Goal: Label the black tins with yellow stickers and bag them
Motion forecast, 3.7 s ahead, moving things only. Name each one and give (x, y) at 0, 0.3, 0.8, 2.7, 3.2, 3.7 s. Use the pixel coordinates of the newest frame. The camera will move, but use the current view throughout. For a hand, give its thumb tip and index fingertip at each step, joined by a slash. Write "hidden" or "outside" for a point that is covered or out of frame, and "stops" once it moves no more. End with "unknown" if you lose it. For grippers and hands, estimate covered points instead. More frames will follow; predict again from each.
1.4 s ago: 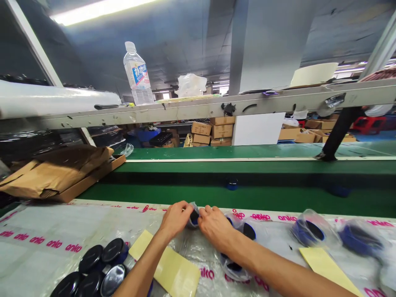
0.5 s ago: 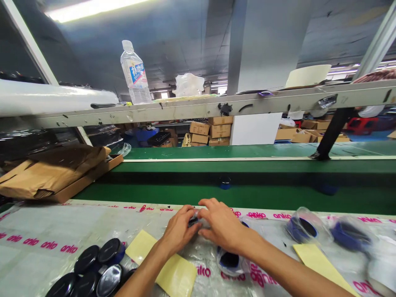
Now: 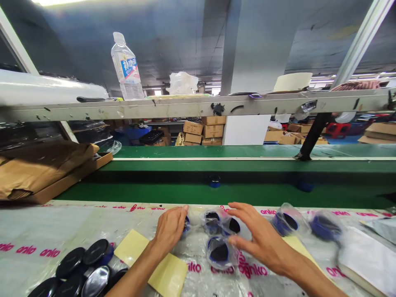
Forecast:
left hand: (187, 208)/(184, 224) (182, 208)/(187, 213) (186, 246)/(175, 209) unknown
right hand: (231, 236)/(227, 214) (223, 224)/(222, 206) (198, 238)/(196, 229) unknown

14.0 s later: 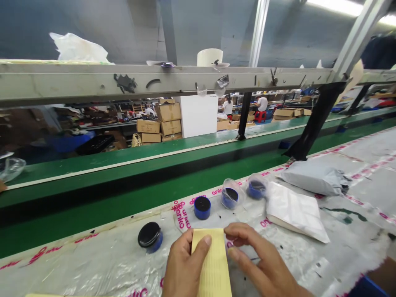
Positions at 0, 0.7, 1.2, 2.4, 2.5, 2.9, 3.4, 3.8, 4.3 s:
yellow sticker sheet: (212, 264) outside outside outside outside outside (174, 296) outside outside
left hand: (212, 234)/(210, 237) (188, 265)/(180, 291) (188, 274)/outside (184, 287)/outside (182, 287)/outside (181, 291)/outside (176, 293)/outside (177, 296)/(174, 291) (153, 245)/(151, 219)
right hand: (232, 250)/(225, 237) (198, 271)/(195, 270) (199, 276)/(192, 273) (206, 283)/(195, 291) (205, 284)/(195, 290) (204, 286)/(193, 293) (201, 287)/(192, 294) (202, 277)/(193, 282) (196, 262)/(191, 264)

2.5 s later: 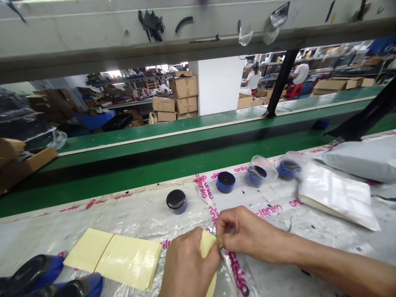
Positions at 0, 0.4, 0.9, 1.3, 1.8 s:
yellow sticker sheet: (209, 254) (206, 253) (204, 247) (205, 251) (194, 259)
left hand: (208, 242)/(205, 255) (207, 244)/(206, 254) (202, 245)/(204, 250) (203, 247)/(200, 243) (179, 206)/(176, 186)
right hand: (230, 242)/(222, 245) (229, 244)/(219, 247) (227, 244)/(218, 248) (229, 237)/(220, 239) (222, 225)/(218, 226)

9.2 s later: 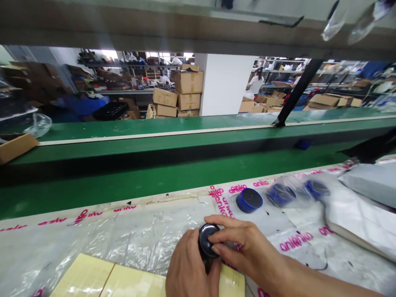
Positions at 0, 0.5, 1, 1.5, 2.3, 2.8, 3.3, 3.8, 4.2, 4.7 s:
black and blue round tin: (209, 241) (210, 243) (212, 243) (213, 243) (213, 243) (217, 244) (217, 245) (218, 245) stops
left hand: (205, 250)/(198, 232) (204, 252)/(198, 231) (204, 252)/(199, 230) (205, 252)/(199, 230) (205, 252)/(200, 230) (207, 252)/(205, 230) (207, 254)/(207, 232) (207, 254)/(207, 232) (207, 256)/(207, 231) (207, 258)/(208, 227)
right hand: (218, 246)/(206, 247) (217, 248)/(209, 251) (218, 252)/(210, 246) (221, 252)/(212, 246) (220, 249)/(214, 248) (228, 242)/(221, 251) (230, 240)/(227, 251) (229, 241)/(229, 254) (232, 248)/(230, 258) (235, 247)/(234, 263)

